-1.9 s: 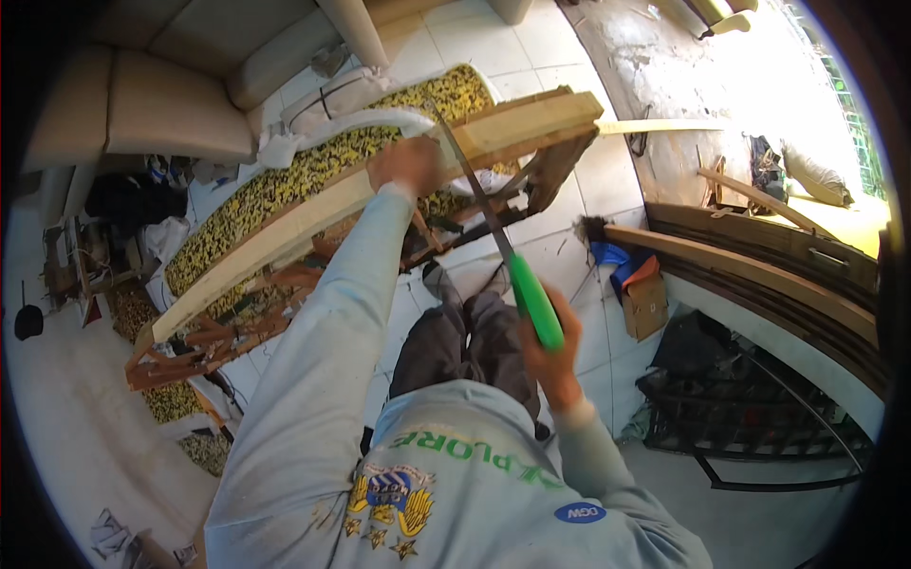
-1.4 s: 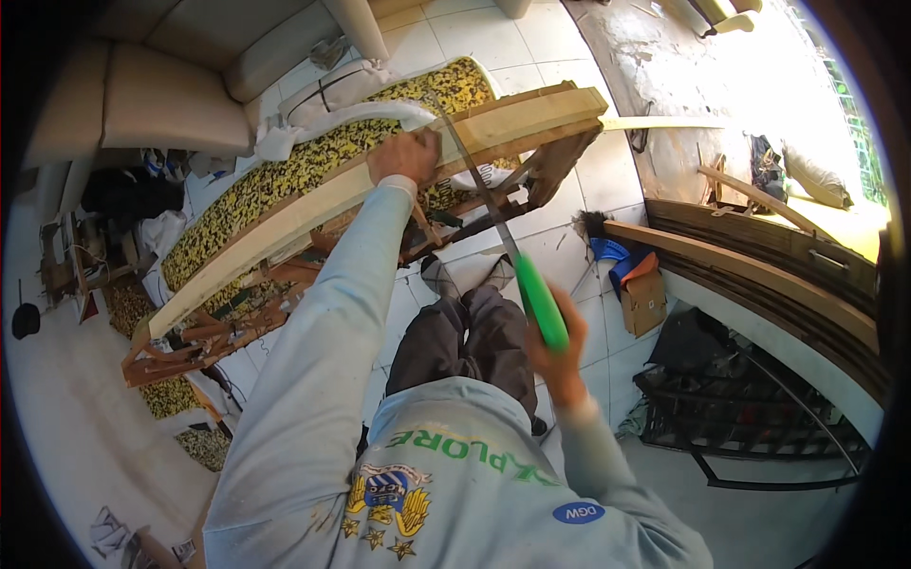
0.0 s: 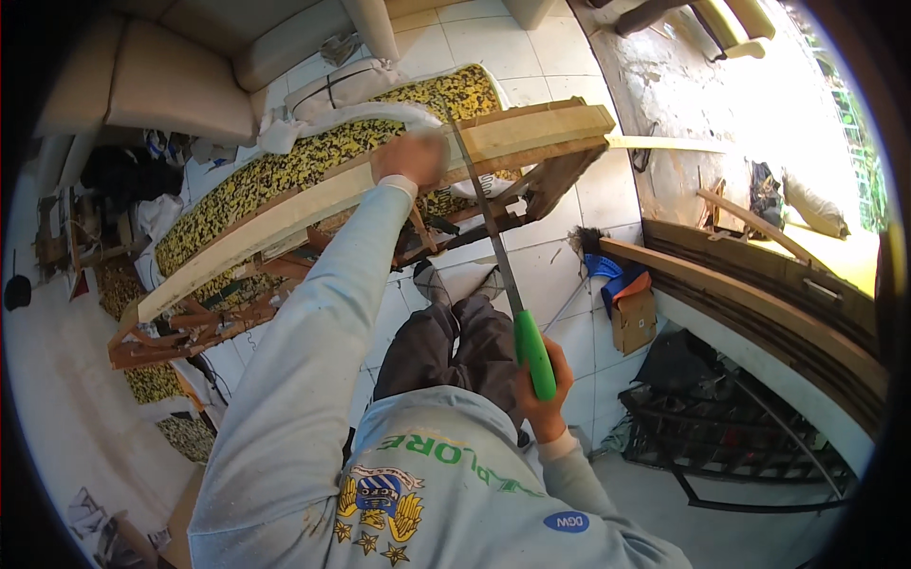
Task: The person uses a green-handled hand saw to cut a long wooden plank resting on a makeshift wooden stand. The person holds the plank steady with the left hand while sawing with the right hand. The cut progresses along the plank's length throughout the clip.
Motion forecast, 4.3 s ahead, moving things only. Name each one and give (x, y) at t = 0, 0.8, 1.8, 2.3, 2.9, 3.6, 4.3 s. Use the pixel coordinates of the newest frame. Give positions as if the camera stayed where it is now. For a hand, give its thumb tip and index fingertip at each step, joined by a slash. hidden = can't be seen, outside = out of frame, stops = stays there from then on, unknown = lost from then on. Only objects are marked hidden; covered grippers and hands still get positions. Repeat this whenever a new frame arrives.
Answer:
green-handled hand saw: (511, 289) (481, 159) (477, 135) (480, 145) (498, 246) (499, 236) (474, 156)
right hand: (528, 354)/(530, 331) (491, 231)/(503, 199) (485, 187)/(496, 156) (490, 199)/(499, 169) (514, 311)/(519, 281) (513, 296)/(521, 264) (488, 218)/(494, 189)

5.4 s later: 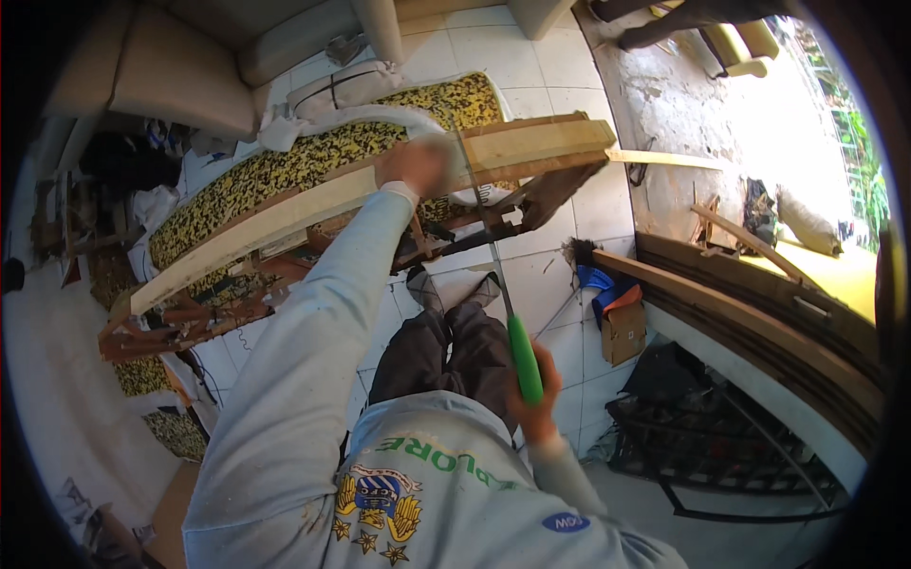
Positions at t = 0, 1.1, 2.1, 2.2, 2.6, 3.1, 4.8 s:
green-handled hand saw: (507, 296) (501, 274) (493, 220) (480, 149) (490, 198) (495, 211) (499, 269)
right hand: (514, 358)/(520, 329) (512, 333)/(520, 303) (507, 286)/(512, 254) (484, 205)/(494, 175) (498, 261)/(506, 234) (504, 276)/(514, 246) (501, 313)/(507, 284)

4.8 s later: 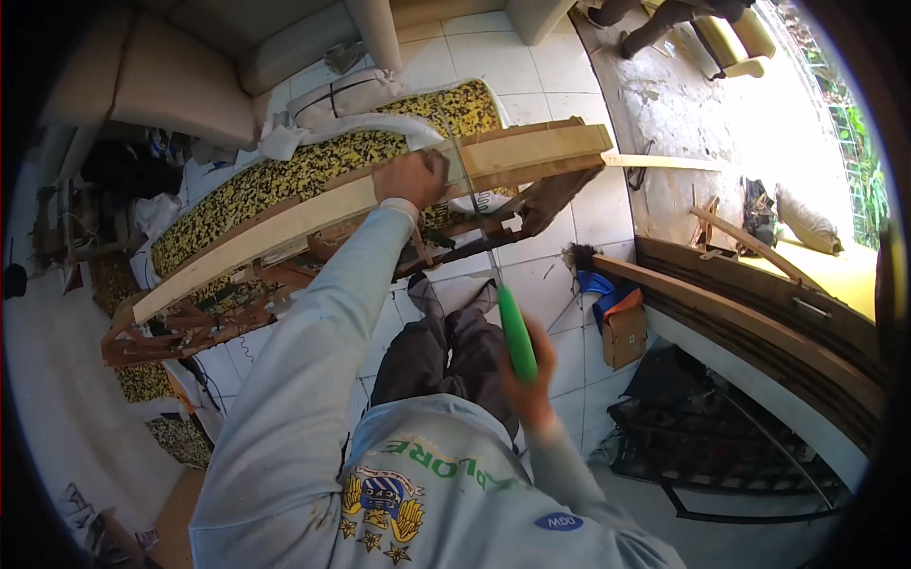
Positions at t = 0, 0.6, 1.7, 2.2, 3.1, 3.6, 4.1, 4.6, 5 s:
green-handled hand saw: (500, 279) (503, 273) (479, 150) (483, 174) (527, 350) (602, 346) (647, 356) (586, 340) (575, 329)
long pale wooden plank: (356, 195) (359, 191) (369, 187) (366, 187) (360, 189) (356, 202) (360, 213) (358, 194) (349, 191)
left hand: (436, 156)/(424, 173) (441, 150)/(426, 169) (451, 153)/(433, 169) (448, 147)/(431, 163) (437, 151)/(424, 163) (442, 165)/(436, 158) (461, 193)/(450, 165) (445, 155)/(439, 151) (438, 155)/(437, 154)
right hand: (501, 323)/(507, 293) (511, 318)/(518, 289) (487, 217)/(501, 188) (496, 249)/(503, 217) (537, 421)/(546, 390) (670, 426)/(658, 373) (791, 470)/(738, 385) (629, 426)/(642, 380) (641, 402)/(637, 385)

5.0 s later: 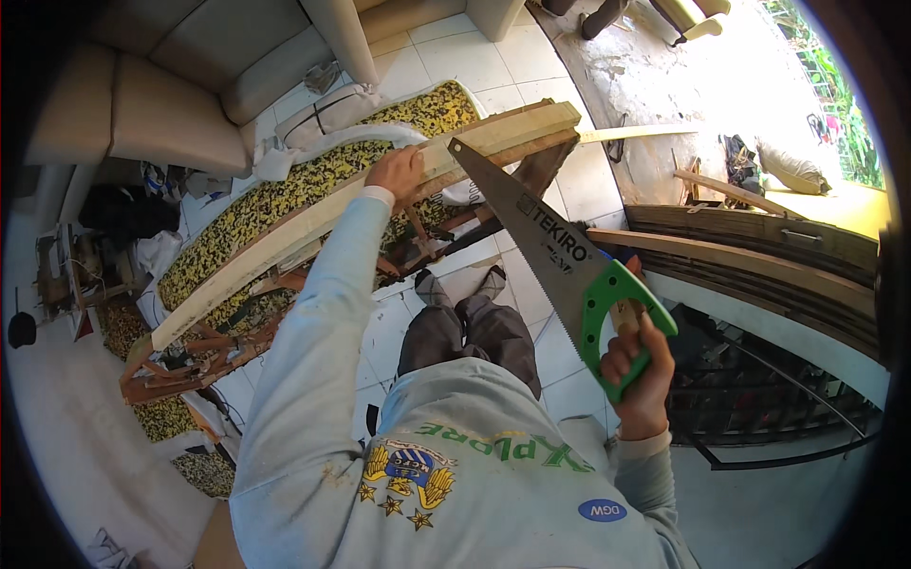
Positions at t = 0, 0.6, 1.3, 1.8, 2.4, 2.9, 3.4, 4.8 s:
green-handled hand saw: (569, 270) (638, 254) (470, 234) (476, 248) (454, 186) (446, 162) (441, 157) (449, 174)
left hand: (422, 154)/(420, 154) (403, 160)/(394, 160) (419, 151)/(403, 166) (421, 153)/(403, 162) (422, 153)/(405, 160) (425, 150)/(406, 162) (415, 152)/(408, 166) (411, 154)/(405, 167)
right hand: (644, 323)/(636, 309) (627, 341)/(649, 308) (483, 287)/(488, 246) (490, 304)/(493, 267) (470, 247)/(472, 222) (466, 230)/(468, 202) (458, 218)/(462, 192) (464, 235)/(466, 210)

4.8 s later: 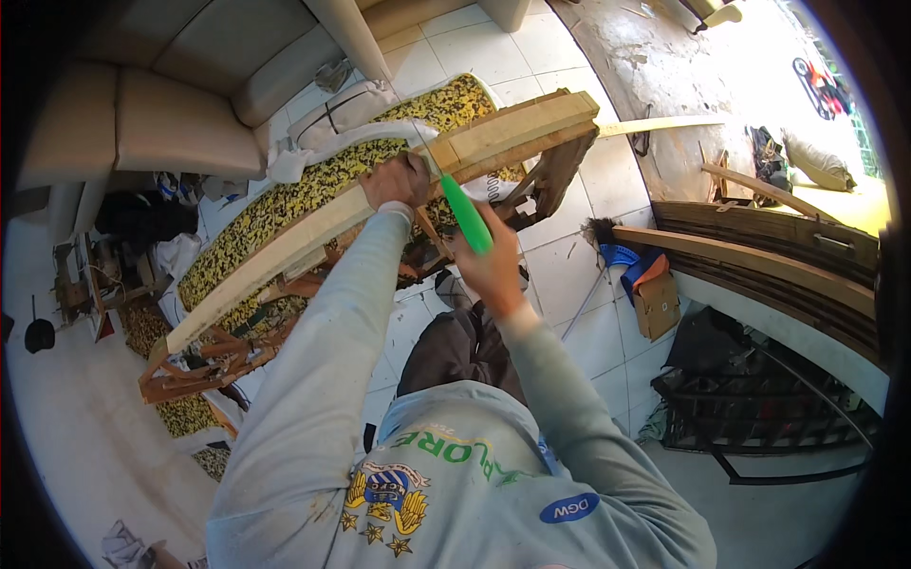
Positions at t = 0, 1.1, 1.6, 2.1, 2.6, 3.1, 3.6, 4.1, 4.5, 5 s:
green-handled hand saw: (446, 178) (446, 189) (456, 204) (457, 210) (461, 219) (462, 238) (478, 270) (481, 277) (446, 202) (466, 240)
right hand: (466, 243)/(466, 216) (475, 250)/(472, 222) (479, 266)/(480, 240) (483, 270)/(481, 243) (480, 276)/(481, 247) (481, 290)/(483, 258) (491, 319)/(492, 284) (497, 320)/(494, 289) (471, 264)/(470, 239) (490, 292)/(485, 262)

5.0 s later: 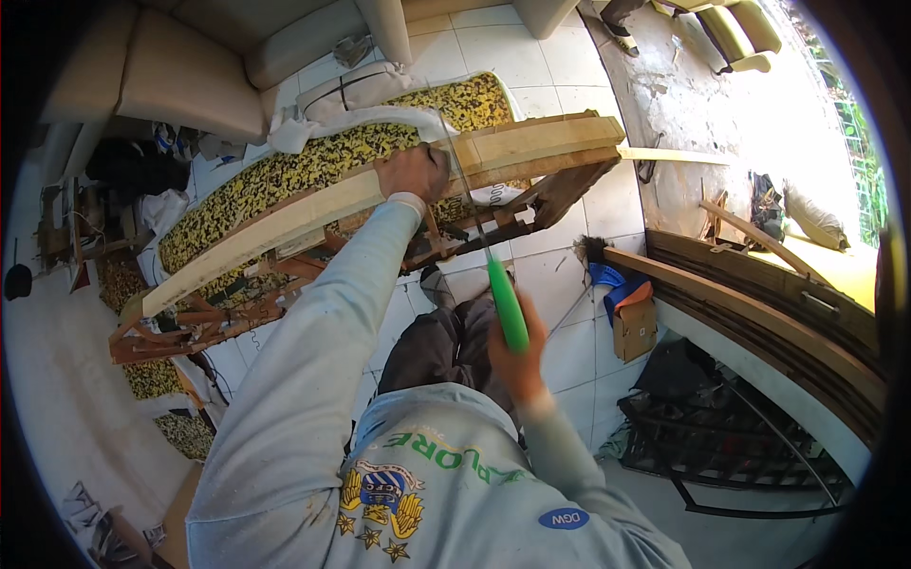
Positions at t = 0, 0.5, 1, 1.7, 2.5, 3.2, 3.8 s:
green-handled hand saw: (487, 249) (495, 269) (492, 270) (478, 204) (504, 294) (480, 183) (477, 176)
right hand: (500, 305)/(502, 276) (504, 323)/(509, 296) (503, 317)/(507, 288) (492, 273)/(495, 249) (506, 343)/(513, 309) (496, 227)/(494, 213) (488, 243)/(487, 218)

